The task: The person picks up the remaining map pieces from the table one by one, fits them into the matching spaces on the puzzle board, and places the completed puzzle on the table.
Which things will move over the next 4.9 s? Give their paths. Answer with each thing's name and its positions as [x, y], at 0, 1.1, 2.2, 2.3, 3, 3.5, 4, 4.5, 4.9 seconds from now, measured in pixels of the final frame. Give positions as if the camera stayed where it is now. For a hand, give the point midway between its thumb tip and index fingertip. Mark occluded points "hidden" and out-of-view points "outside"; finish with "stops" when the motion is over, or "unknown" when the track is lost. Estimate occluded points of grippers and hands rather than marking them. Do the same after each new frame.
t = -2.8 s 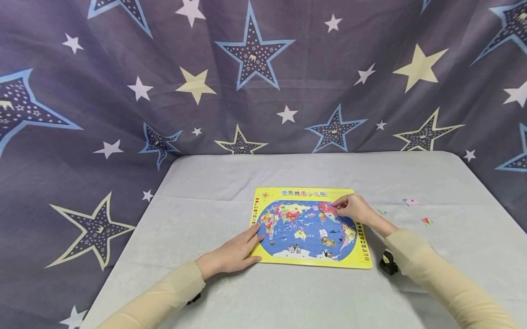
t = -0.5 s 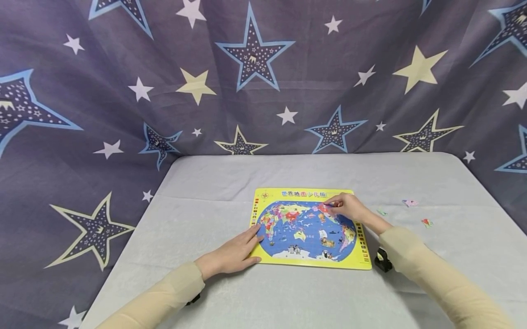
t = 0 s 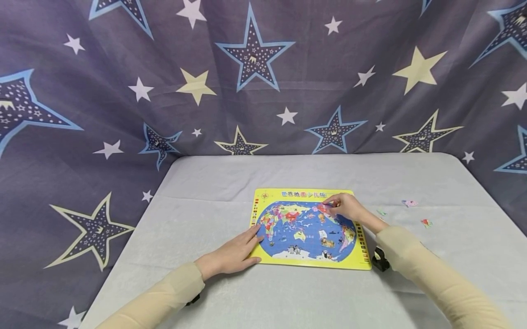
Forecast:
right hand: [320, 206] [320, 206] [320, 207] [320, 206] [321, 207] [331, 207] [356, 206] [389, 203] [408, 208]

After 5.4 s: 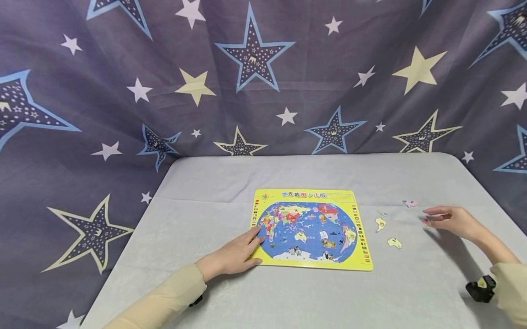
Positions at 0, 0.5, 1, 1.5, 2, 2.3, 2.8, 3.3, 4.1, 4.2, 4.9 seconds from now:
red, green and cream map piece: [427, 221] [428, 222] [428, 222] [429, 222] [406, 217] [386, 215] [356, 213] [335, 211] [308, 217] [304, 218] [289, 221]
right hand: [419, 218] [421, 222] [419, 222] [420, 222] [400, 213] [379, 211] [351, 210] [330, 209] [303, 214] [300, 215] [285, 218]

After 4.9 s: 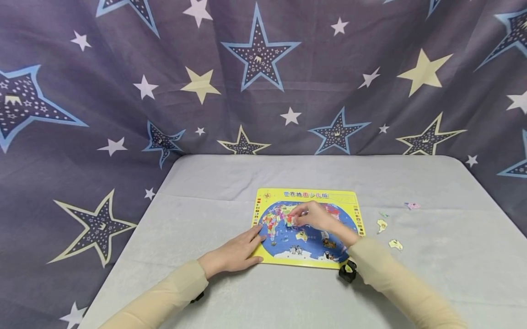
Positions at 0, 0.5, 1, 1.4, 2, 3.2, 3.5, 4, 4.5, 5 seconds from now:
red, green and cream map piece: [291, 220] [282, 222] [277, 224] [273, 227] stops
right hand: [286, 218] [277, 220] [272, 221] [270, 223] [268, 224] [265, 228] [265, 228] [265, 228] [270, 223] [293, 214]

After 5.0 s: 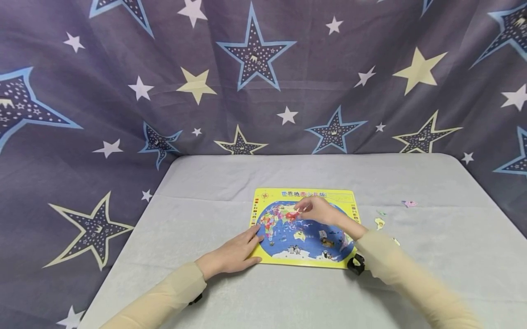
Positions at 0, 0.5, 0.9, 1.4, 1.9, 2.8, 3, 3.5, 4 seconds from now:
right hand: [291, 214] [317, 207] [339, 204] [359, 202] [374, 206] [375, 211] stops

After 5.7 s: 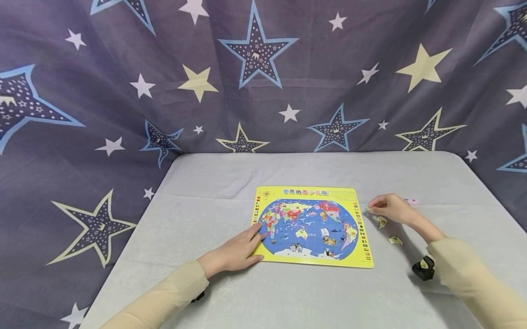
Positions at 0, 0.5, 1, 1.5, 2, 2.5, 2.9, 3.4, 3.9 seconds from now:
small pale blue-green map piece: [370, 209] [349, 212] [340, 214] [337, 216] stops
right hand: [363, 208] [343, 210] [334, 213] [332, 215] stops

